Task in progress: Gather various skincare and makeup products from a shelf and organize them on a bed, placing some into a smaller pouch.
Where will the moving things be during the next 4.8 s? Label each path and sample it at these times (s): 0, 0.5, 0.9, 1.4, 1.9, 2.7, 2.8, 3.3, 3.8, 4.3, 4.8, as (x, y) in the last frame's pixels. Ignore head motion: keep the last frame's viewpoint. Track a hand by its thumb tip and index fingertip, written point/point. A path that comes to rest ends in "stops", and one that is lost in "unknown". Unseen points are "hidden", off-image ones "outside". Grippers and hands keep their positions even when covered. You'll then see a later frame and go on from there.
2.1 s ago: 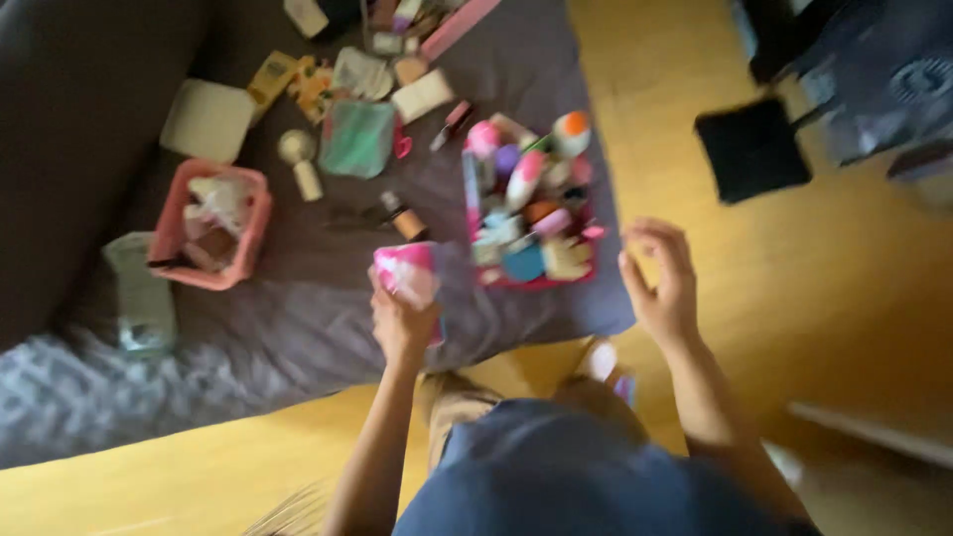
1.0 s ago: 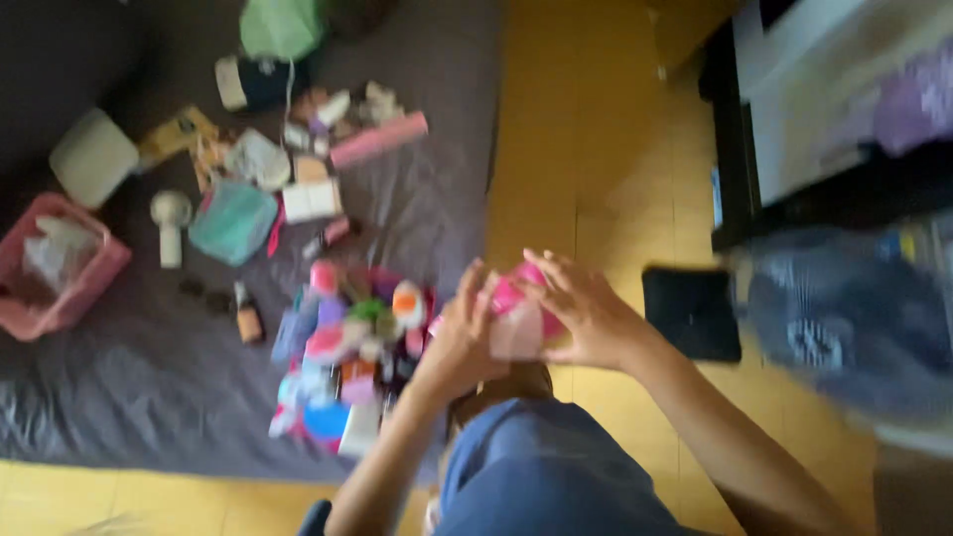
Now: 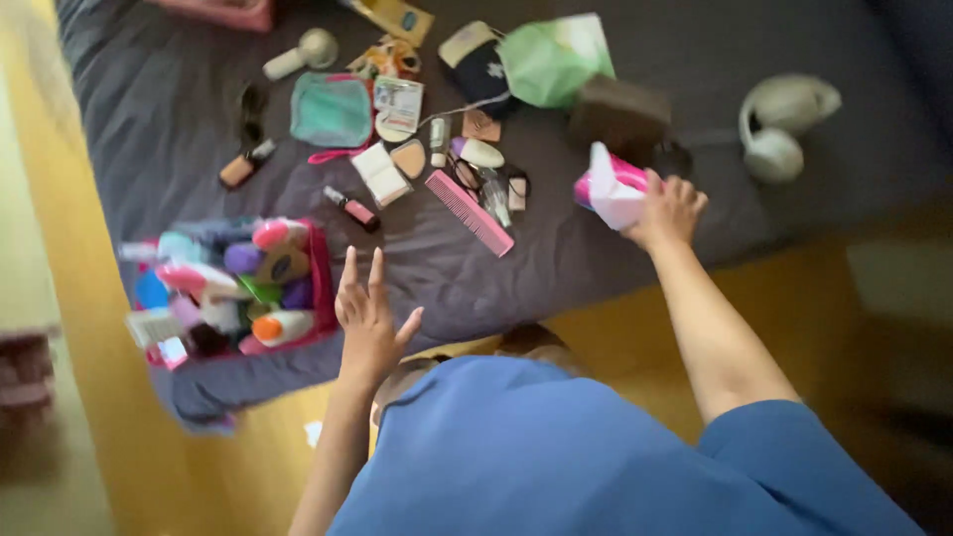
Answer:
pink tissue pack: (614, 189) (692, 208) stops
teal mesh pouch with pink zipper: (331, 110) (331, 110) (331, 110) (375, 136) (441, 225) (486, 274) (479, 285) (486, 262) (426, 252) (446, 259) (468, 233)
left hand: (422, 313)/(376, 251) (439, 341)/(383, 311) (429, 335)/(392, 308) (390, 240)/(348, 192) (439, 231)/(422, 212) (467, 276)/(468, 264) (487, 281)/(469, 262) (462, 237)/(497, 257) (374, 253)/(410, 251) (475, 252)/(483, 260) (475, 276)/(462, 280)
right hand: (620, 225)/(646, 166) (512, 170)/(516, 109) (405, 148)/(407, 153) (400, 133)/(404, 143) (460, 219)/(457, 216) (511, 210)/(513, 226) (512, 212)/(510, 226) (503, 246)/(497, 247) (494, 263)/(510, 253) (488, 274)/(499, 266) (500, 240)/(502, 203)

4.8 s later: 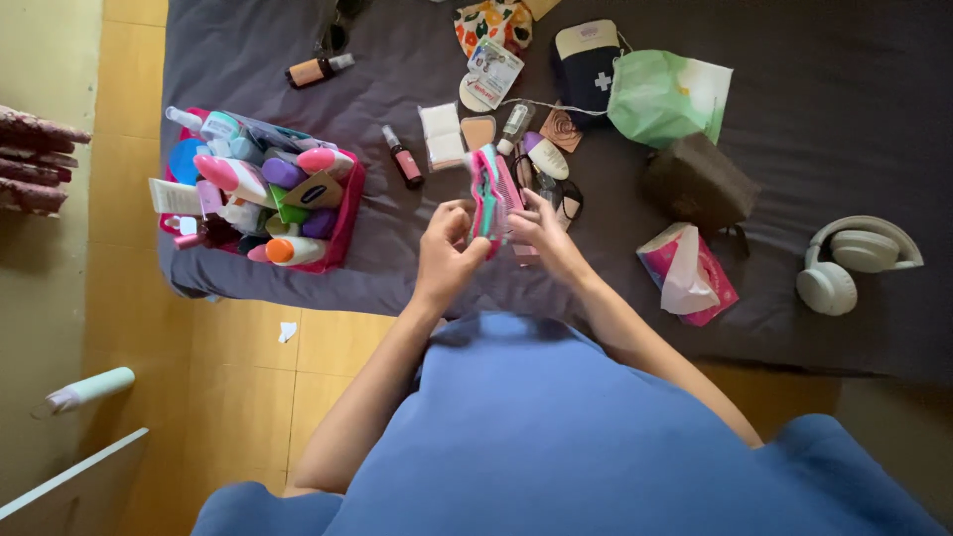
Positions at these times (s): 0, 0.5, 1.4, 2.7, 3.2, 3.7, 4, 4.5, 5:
teal mesh pouch with pink zipper: (493, 199) (470, 196) (501, 221) (461, 252) (451, 229) (417, 208) (414, 205) (416, 220) (428, 226)
clear packet of white cotton pads: (441, 136) (441, 136) (441, 136) (441, 136) (441, 136) (441, 136) (441, 114) (470, 111) (433, 168)
left hand: (485, 239)/(470, 239) (448, 221)/(440, 211) (445, 187)/(450, 199) (415, 210)/(440, 203) (413, 223)/(411, 212) (384, 220)/(373, 197) (389, 224)/(388, 197) (400, 215)/(401, 211) (417, 206)/(424, 202)
right hand: (517, 220)/(528, 190) (523, 224)/(520, 201) (596, 175)/(501, 179) (460, 247)/(447, 236) (457, 220)/(454, 202) (424, 162)/(418, 164) (439, 138)/(419, 95) (488, 142)/(477, 120) (440, 184)/(444, 154)

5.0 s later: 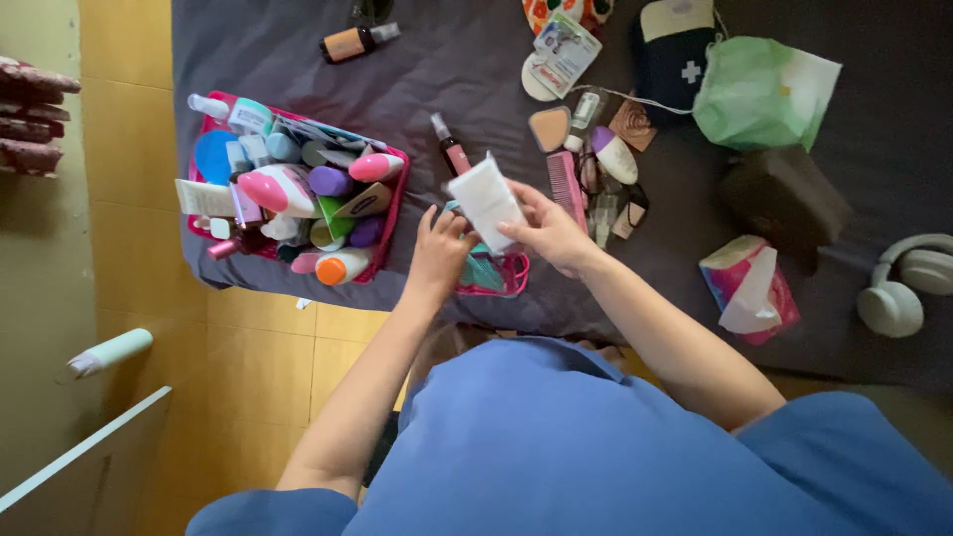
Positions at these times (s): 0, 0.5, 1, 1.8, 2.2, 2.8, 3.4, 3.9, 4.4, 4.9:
teal mesh pouch with pink zipper: (484, 265) (486, 261) (491, 220) stops
clear packet of white cotton pads: (487, 203) (492, 202) (559, 217) (562, 266) (555, 259) (549, 258) (550, 257) (554, 258) stops
left hand: (471, 243)/(477, 237) (463, 245)/(472, 235) (557, 241)/(549, 207) (554, 240)/(561, 241) (546, 235)/(548, 239) (538, 239)/(538, 236) (546, 242)/(545, 235) (543, 239)/(538, 235) (550, 245)/(547, 240) (547, 243)/(547, 238)
right hand: (501, 226)/(500, 186) (517, 213)/(514, 192) (568, 239)/(584, 209) (588, 268)/(587, 259) (602, 249)/(600, 238) (602, 253)/(597, 245) (590, 254)/(589, 247) (589, 259)/(589, 239) (580, 250)/(583, 243) (570, 251)/(574, 238)

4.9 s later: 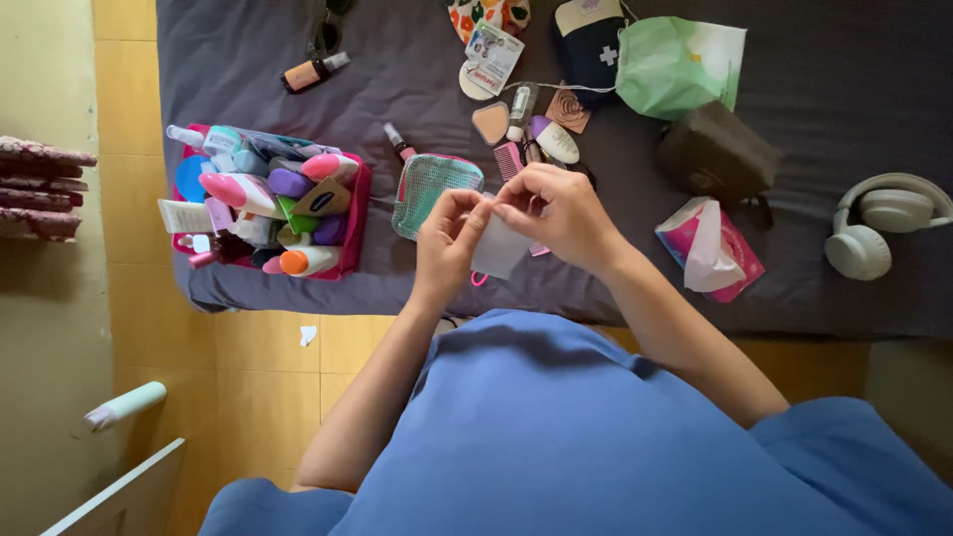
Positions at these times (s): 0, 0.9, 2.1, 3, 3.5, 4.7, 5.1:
teal mesh pouch with pink zipper: (435, 194) (435, 194) (457, 211) (467, 245) (457, 247) (454, 261) (455, 235)
clear packet of white cotton pads: (500, 240) (491, 245) (496, 202) (439, 204) (447, 226) (446, 237) (463, 217)
left hand: (483, 208)/(485, 206) (483, 212)/(484, 214) (447, 233)/(451, 226) (442, 244)/(444, 210) (436, 255)/(439, 239) (432, 250)/(435, 240) (452, 229)/(447, 222)
right hand: (498, 209)/(503, 200) (507, 222)/(510, 217) (502, 216)/(497, 192) (460, 217)/(447, 190) (464, 233)/(461, 223) (459, 244)/(464, 244) (474, 231)/(467, 214)

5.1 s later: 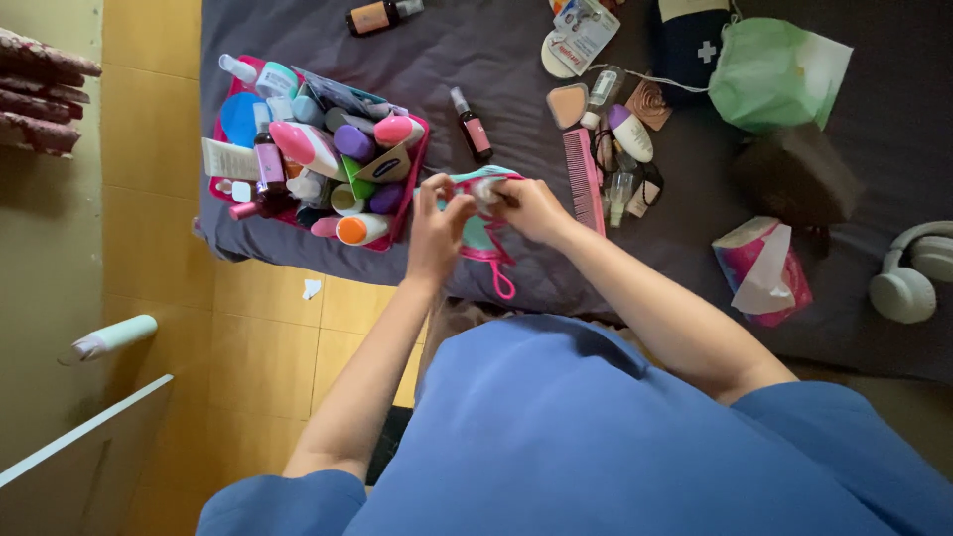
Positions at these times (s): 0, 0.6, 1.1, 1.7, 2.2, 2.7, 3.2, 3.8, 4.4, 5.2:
teal mesh pouch with pink zipper: (476, 216) (517, 152) (533, 166) (533, 202) (503, 210) (516, 217) (516, 216) (513, 210) (507, 209) (497, 206)
white oval bottle with purple cap: (630, 132) (630, 132) (630, 132) (630, 132) (630, 132) (655, 137) (664, 173) (603, 251) stops
coiled black cable: (631, 173) (631, 173) (631, 173) (631, 173) (631, 173) hidden hidden (639, 154) (658, 159) (709, 180)
small clear cosmetic tube: (616, 205) (616, 205) (616, 205) (616, 205) (616, 205) (616, 205) (616, 205) (616, 205) (616, 205) (494, 204)
left hand: (475, 211)/(469, 203) (522, 198)/(515, 189) (545, 215)/(559, 195) (485, 166)/(498, 174) (455, 176)/(475, 192) (537, 214)/(486, 188) (510, 222)/(505, 206) (534, 217)/(493, 213) (507, 224)/(508, 208) (504, 221)/(498, 199)
right hand: (496, 210)/(489, 191) (533, 218)/(523, 203) (533, 205)/(528, 187) (567, 165)/(546, 168) (523, 240)/(522, 214) (626, 164)/(644, 126) (645, 164)/(653, 145) (619, 137)/(626, 133) (662, 163)/(668, 156) (522, 217)/(525, 211)

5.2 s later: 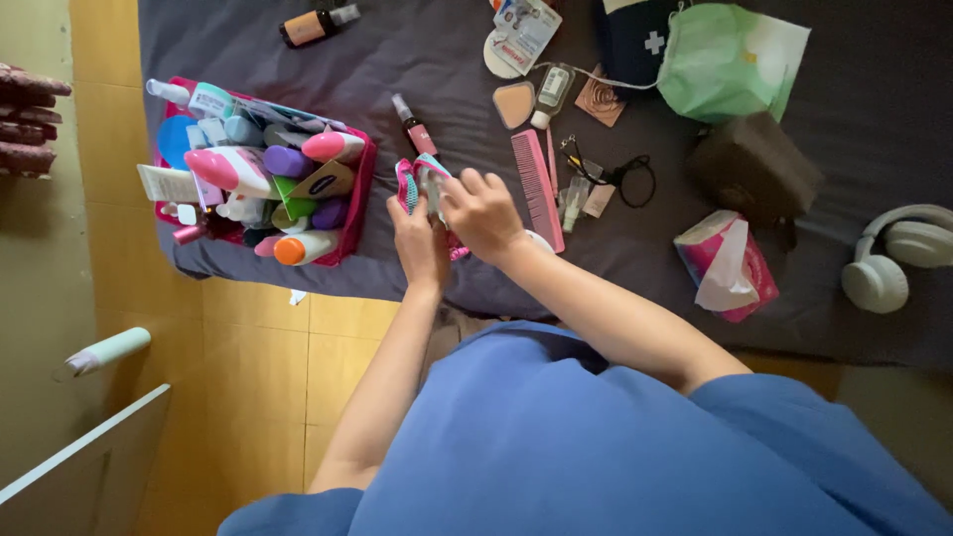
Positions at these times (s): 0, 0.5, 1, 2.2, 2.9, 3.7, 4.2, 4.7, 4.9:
teal mesh pouch with pink zipper: (427, 197) (428, 195) (431, 196) (432, 217) (443, 222) (475, 205) (485, 205) (458, 208) (460, 198)
thin pink makeup stick: (552, 162) (552, 162) (552, 162) (552, 162) (549, 138) hidden hidden hidden hidden
left hand: (435, 213)/(429, 190) (431, 218)/(419, 186) (430, 221)/(422, 185) (447, 233)/(448, 229) (466, 229)/(460, 217) (452, 210)/(412, 160) (452, 201)/(446, 170) (463, 230)/(453, 197) (455, 216)/(445, 200)
right hand: (447, 206)/(450, 200) (451, 208)/(451, 168) (447, 210)/(460, 196) (456, 199)/(460, 195) (550, 169)/(557, 149) (515, 207)/(510, 202) (511, 185)/(515, 185) (489, 190)/(487, 182) (480, 192)/(479, 163)

